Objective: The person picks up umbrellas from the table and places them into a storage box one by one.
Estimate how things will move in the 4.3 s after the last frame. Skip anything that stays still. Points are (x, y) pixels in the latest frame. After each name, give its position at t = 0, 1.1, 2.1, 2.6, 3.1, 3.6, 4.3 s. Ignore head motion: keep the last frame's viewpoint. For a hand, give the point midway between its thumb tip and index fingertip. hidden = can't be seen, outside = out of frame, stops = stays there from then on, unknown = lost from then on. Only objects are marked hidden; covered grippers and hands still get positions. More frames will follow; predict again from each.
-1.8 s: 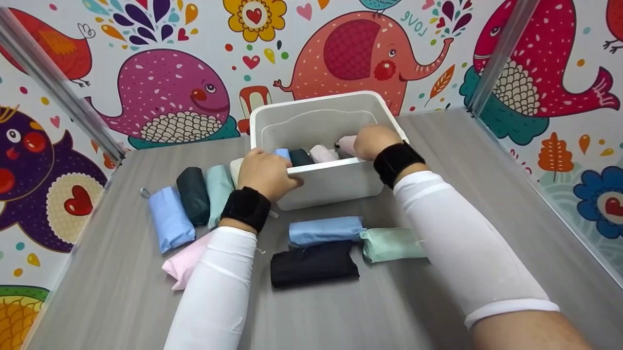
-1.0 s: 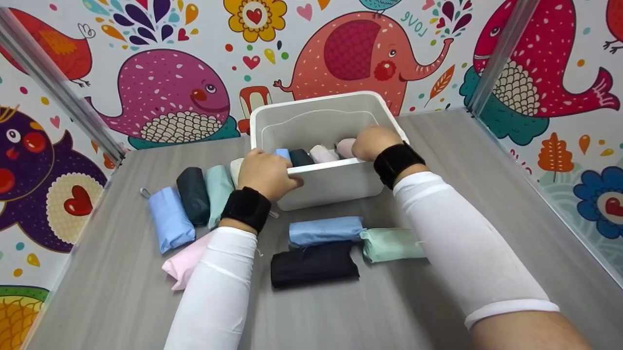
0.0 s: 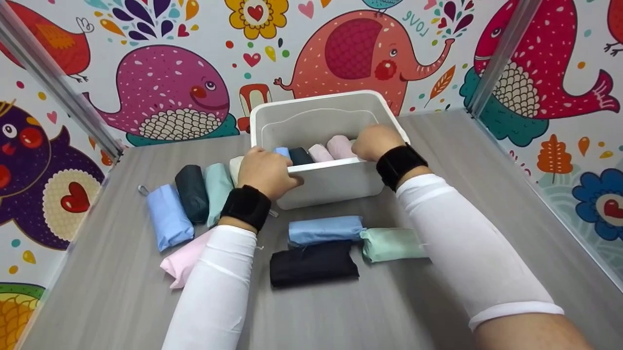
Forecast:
right hand: (363, 155) (348, 142) (360, 194) (374, 218) (383, 230) (388, 239) (398, 255)

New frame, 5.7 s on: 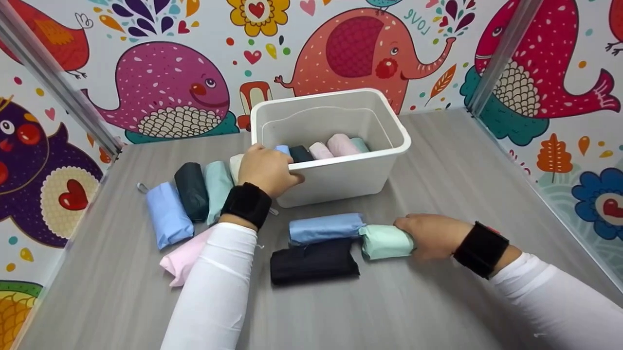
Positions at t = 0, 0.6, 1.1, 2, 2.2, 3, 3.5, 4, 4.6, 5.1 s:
mint green folded umbrella: (404, 242) (385, 241) (381, 225) (390, 156) (392, 138) (334, 131) (328, 138) (328, 144) (329, 146) (330, 150)
right hand: (408, 250) (385, 249) (379, 229) (379, 162) (379, 143) (333, 144) (327, 146) (327, 148) (327, 148) (333, 157)

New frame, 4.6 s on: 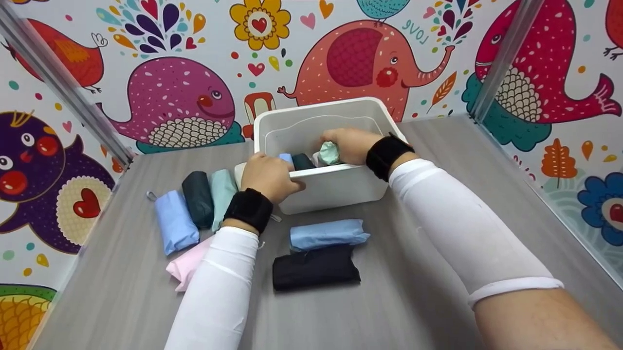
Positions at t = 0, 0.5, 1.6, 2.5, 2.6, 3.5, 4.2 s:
right hand: (328, 156) (334, 164) (335, 170) (334, 171) (334, 171) (335, 155) (324, 166)

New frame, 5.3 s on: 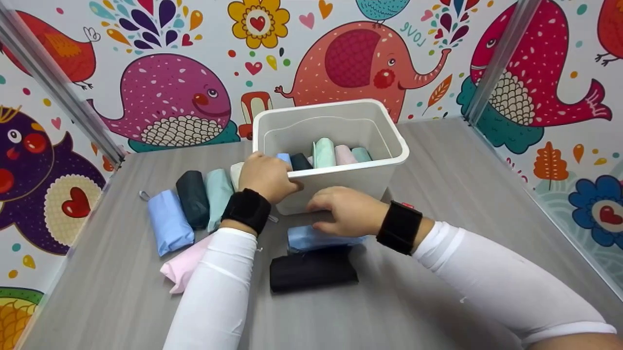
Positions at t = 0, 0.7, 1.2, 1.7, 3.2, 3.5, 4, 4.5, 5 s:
light blue folded umbrella: (323, 238) (323, 238) (322, 237) (322, 236) (327, 233) (327, 233) (328, 231) (326, 225) (325, 217)
right hand: (311, 225) (319, 234) (319, 237) (318, 239) (334, 237) (334, 237) (334, 235) (331, 228) (329, 222)

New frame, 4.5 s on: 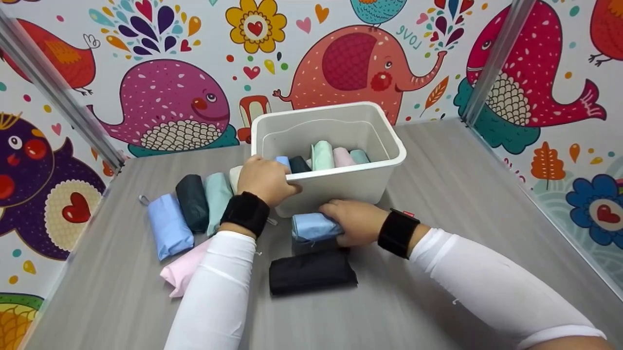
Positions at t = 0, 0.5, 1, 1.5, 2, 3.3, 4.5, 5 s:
light blue folded umbrella: (325, 227) (323, 219) (321, 209) (322, 166) (318, 122) (349, 125) (339, 149) (334, 150)
right hand: (330, 230) (328, 224) (324, 215) (326, 177) (322, 134) (353, 136) (350, 163) (342, 169)

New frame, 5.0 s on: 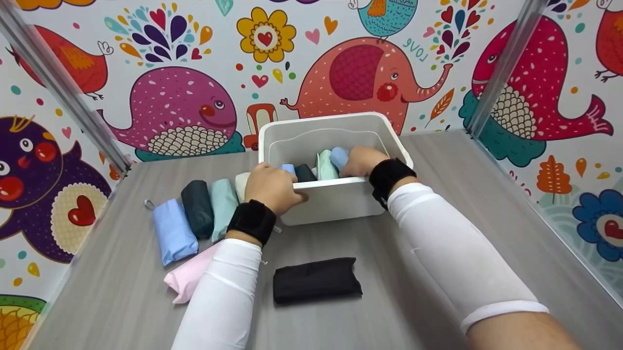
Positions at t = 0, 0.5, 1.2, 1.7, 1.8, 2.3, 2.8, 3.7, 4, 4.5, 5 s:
right hand: (348, 178) (338, 175) (336, 178) (339, 178) (338, 179) (344, 181) (344, 181) (339, 160) (336, 156) (325, 176) (309, 237)

